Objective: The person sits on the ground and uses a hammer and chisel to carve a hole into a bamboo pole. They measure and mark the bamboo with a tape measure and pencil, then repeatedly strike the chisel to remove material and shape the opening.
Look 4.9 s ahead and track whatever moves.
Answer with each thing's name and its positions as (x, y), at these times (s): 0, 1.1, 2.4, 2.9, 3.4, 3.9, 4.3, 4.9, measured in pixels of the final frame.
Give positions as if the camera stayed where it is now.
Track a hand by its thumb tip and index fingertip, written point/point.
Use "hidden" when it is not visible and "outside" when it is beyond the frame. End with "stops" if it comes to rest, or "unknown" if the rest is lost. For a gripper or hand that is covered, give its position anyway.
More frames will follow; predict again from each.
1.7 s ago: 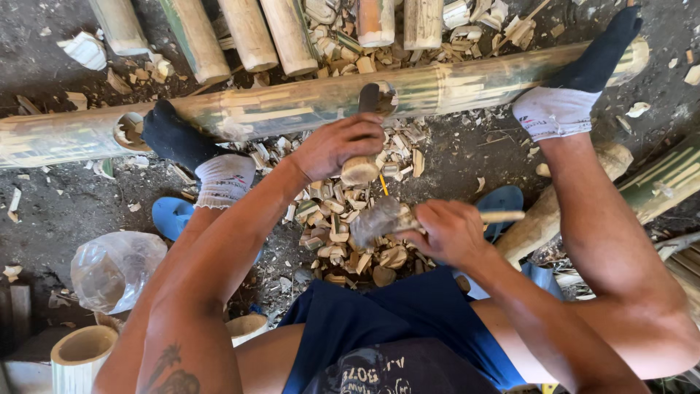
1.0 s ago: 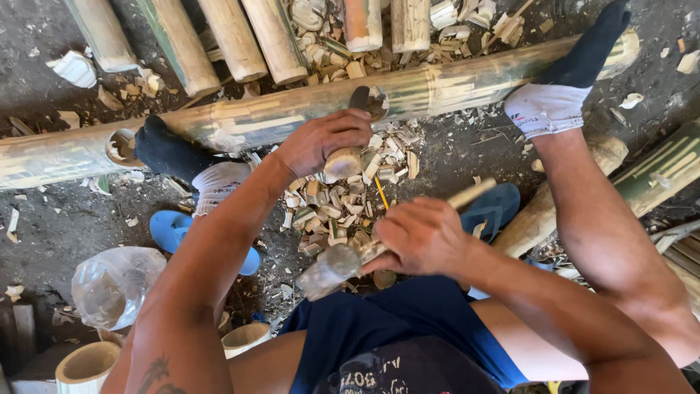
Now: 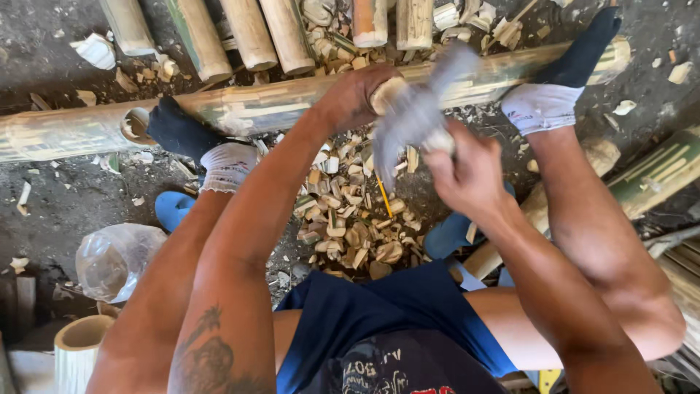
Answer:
claw hammer with wooden handle: (435, 137) (464, 197) (435, 148) (477, 132) (493, 113) (418, 74) (430, 76) (453, 160)
chisel with wooden handle: (385, 96) (408, 131) (396, 103) (398, 86) (379, 90) (388, 136) (369, 65) (376, 127)
left hand: (386, 120)/(404, 76) (416, 157)/(443, 149) (413, 118)/(420, 96) (406, 108)/(409, 75) (392, 119)/(386, 72) (399, 137)/(412, 120) (391, 88)/(390, 62) (371, 136)/(393, 131)
right hand: (430, 145)/(434, 133) (455, 200)/(465, 198) (432, 153)/(442, 151) (449, 133)/(446, 125) (479, 122)/(487, 123) (417, 83)/(427, 98) (417, 83)/(420, 90) (444, 164)/(454, 169)

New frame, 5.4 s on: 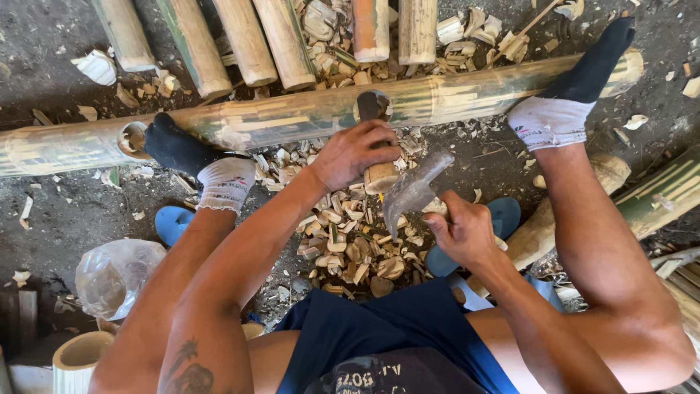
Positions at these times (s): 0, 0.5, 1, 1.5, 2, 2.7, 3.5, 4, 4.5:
claw hammer with wooden handle: (435, 208) (425, 204) (402, 149) (390, 186) (357, 143) (428, 185) (407, 136) stops
chisel with wooden handle: (375, 146) (374, 143) (367, 109) (383, 122) (371, 124) (355, 157) (349, 168) stops
orange-stained bamboo segment: (371, 28) (371, 28) (371, 28) (371, 28) (371, 28) (371, 28) outside outside outside
tan bamboo segment with a green side: (417, 31) (417, 31) (417, 31) (417, 31) (417, 31) (417, 31) (417, 31) (417, 31) outside
left hand: (367, 153)/(400, 156) (379, 148)/(389, 135) (385, 156)/(395, 138) (378, 135)/(397, 105) (384, 143)/(393, 110) (374, 152)/(355, 126) (357, 105)/(354, 99) (345, 90)/(345, 83) (369, 78)/(368, 70)
right hand: (426, 215)/(442, 212) (405, 206)/(423, 202) (419, 154)/(428, 154) (418, 164)/(426, 146) (410, 145)/(413, 143) (430, 160)/(436, 155) (363, 45)/(393, 19) (334, 49)/(353, 9) (407, 16)/outside

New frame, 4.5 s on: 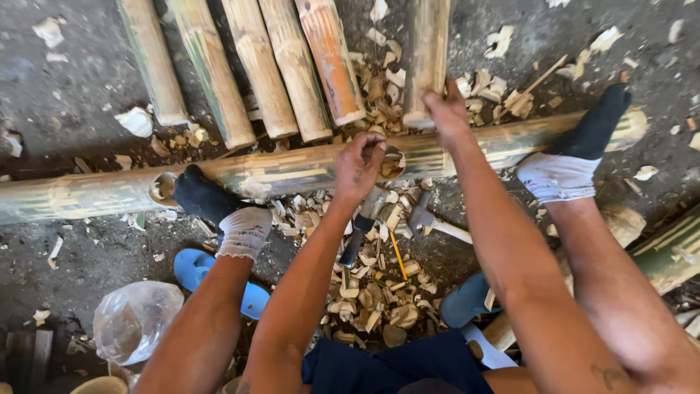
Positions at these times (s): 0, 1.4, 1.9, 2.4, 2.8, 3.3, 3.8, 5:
claw hammer with wooden handle: (451, 230) (503, 234) outside outside (516, 261) (448, 243) (451, 251) (451, 251)
tan bamboo segment with a green side: (428, 60) (410, 186) (411, 270) (402, 270) (421, 243) (420, 246) (451, 345) outside
left hand: (382, 144)/(381, 136) (411, 186)/(378, 110) (432, 209)/(388, 116) (435, 216)/(395, 126) (436, 210)/(393, 120) (428, 225)/(398, 145) (487, 303)/(475, 225) (616, 373)/outside
right hand: (417, 90)/(449, 67) (486, 194)/(493, 183) (524, 295)/(568, 288) (540, 275)/(542, 272) (518, 207)/(518, 203) (435, 218)/(444, 213) (528, 213)/(441, 193) (627, 224)/(519, 184)

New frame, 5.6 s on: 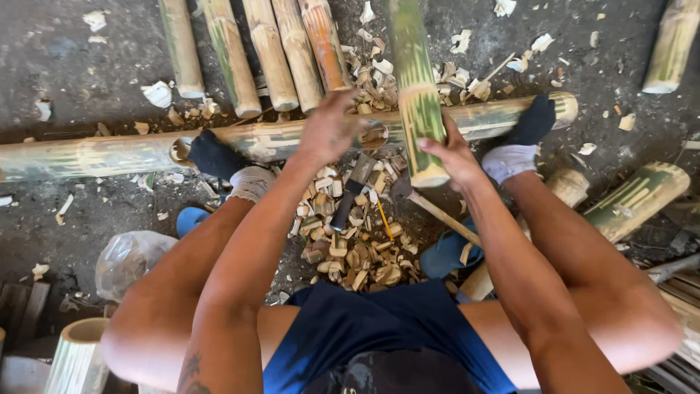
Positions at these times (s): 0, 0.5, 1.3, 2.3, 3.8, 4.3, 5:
long bamboo pole with holes: (284, 140) (298, 148) (305, 151) (241, 154) (169, 173) stops
yellow pencil: (385, 220) (385, 220) (385, 220) (385, 220) (222, 170) (256, 160) (313, 142)
black and yellow tape measure: hidden hidden hidden hidden (217, 211) (255, 195) (231, 184)
tan bamboo segment with a green side: (417, 93) (375, 60) (356, 86) stops
left hand: (371, 126)/(365, 94) (357, 152)/(359, 128) (369, 143)/(378, 127) (295, 137)/(302, 126) (226, 229)/(209, 194) (265, 179)/(266, 168) (243, 170)/(230, 162)
right hand: (417, 145)/(444, 110) (371, 81)/(401, 44) (464, 168)/(462, 123) (403, 130)/(406, 129) (253, 176)/(257, 176) (266, 178)/(265, 171) (323, 157)/(324, 154)

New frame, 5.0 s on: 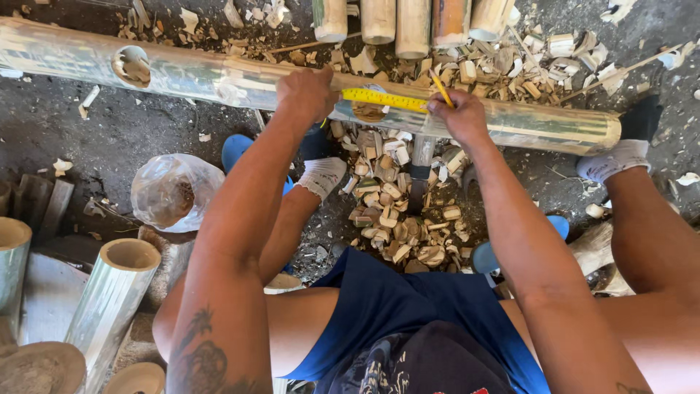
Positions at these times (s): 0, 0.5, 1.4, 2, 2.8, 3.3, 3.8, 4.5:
yellow pencil: (441, 89) (450, 94) (470, 133) (487, 133) (462, 118) (531, 110) (531, 107) (542, 102)
black and yellow tape measure: (319, 109) (327, 113) (382, 139) (374, 162) (389, 165) (326, 119) (330, 111) (336, 115)
left hand: (340, 97)/(324, 82) (344, 101)/(337, 91) (396, 103)/(392, 105) (397, 132)/(388, 128) (415, 144)/(406, 139) (353, 105)/(335, 89) (347, 94)/(332, 91) (353, 98)/(335, 92)
right hand: (431, 104)/(432, 101) (437, 108)/(439, 103) (469, 116)/(460, 113) (454, 127)/(458, 128) (448, 135)/(441, 127) (515, 123)/(516, 120) (510, 118)/(512, 115) (511, 119)/(515, 112)

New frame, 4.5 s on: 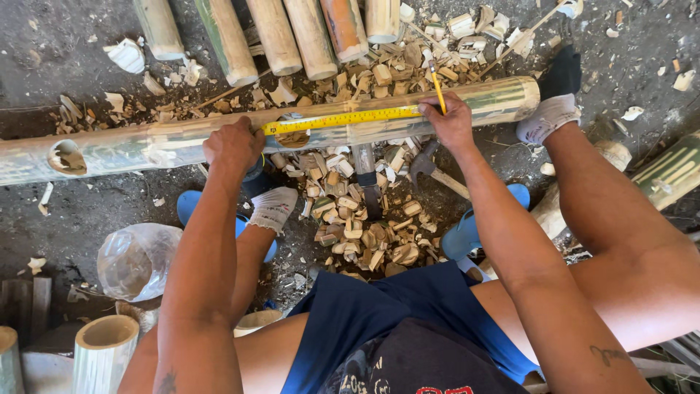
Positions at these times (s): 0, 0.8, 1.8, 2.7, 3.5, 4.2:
yellow pencil: (437, 88) (451, 114) (513, 55) outside outside hidden
black and yellow tape measure: (252, 153) (322, 204) (429, 172) stops
left hand: (263, 133)/(247, 132) (349, 181)/(338, 177) (416, 94)/(411, 87) outside outside outside
right hand: (421, 109)/(423, 101) (424, 115)/(423, 111) (490, 62)/(485, 68) outside/(629, 3) outside outside

